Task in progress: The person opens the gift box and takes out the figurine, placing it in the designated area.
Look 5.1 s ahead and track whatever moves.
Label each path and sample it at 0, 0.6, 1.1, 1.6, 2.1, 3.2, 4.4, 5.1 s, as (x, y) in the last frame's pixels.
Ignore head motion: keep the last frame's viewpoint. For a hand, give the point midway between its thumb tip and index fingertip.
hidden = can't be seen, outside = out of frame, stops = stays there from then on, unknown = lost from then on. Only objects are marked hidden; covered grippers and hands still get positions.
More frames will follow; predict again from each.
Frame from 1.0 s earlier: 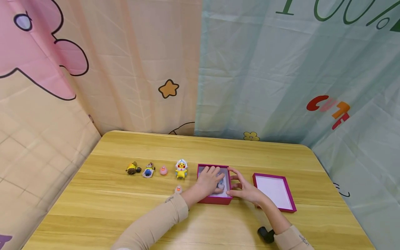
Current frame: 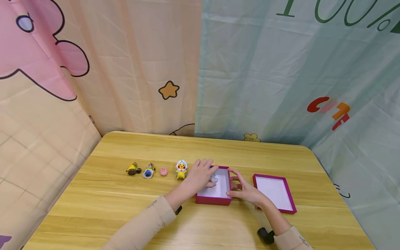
gray-blue animal figurine with tail: (213, 179) (193, 178) (173, 180) (161, 188) stops
left hand: (216, 178) (194, 177) (175, 179) (164, 185) (162, 189) (163, 190) (199, 175) (212, 181)

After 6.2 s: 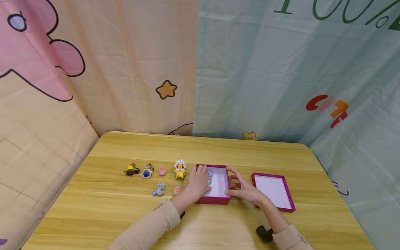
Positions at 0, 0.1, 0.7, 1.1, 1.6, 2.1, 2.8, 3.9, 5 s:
pink figurine with green wings: (209, 182) (209, 182) (210, 182) (212, 182) (215, 181) (217, 180) (212, 174) (172, 178) (145, 188)
small round blue figurine: (211, 174) (211, 174) (212, 175) (214, 175) (217, 175) (222, 174) stops
left hand: (208, 182) (207, 183) (207, 182) (211, 183) (215, 181) (218, 180) (212, 174) (172, 178) (143, 188)

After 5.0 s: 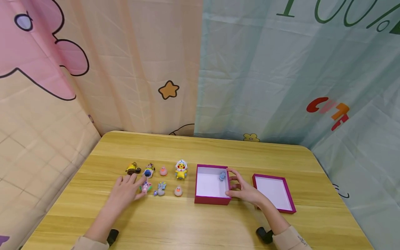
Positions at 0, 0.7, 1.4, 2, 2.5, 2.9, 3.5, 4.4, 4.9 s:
left hand: (144, 187) (142, 190) (142, 191) (150, 183) (182, 179) (198, 177) (215, 180) (223, 180) (222, 179)

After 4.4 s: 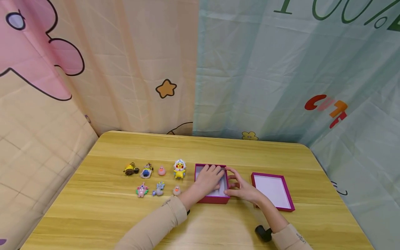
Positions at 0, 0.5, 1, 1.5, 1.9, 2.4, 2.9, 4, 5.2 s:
left hand: (221, 179) (220, 178) (218, 177) (213, 176) (211, 178) (211, 177) (212, 180) (211, 178) (214, 181)

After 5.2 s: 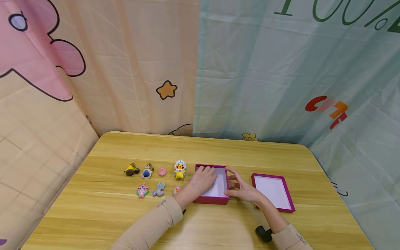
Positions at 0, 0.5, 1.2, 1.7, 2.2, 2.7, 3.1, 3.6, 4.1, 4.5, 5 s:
small round blue figurine: hidden hidden hidden (176, 173) (151, 175) (132, 185) (127, 190) stops
left hand: (215, 182) (216, 179) (201, 174) (176, 174) (150, 178) (128, 187) (125, 193) (124, 194) (126, 191) stops

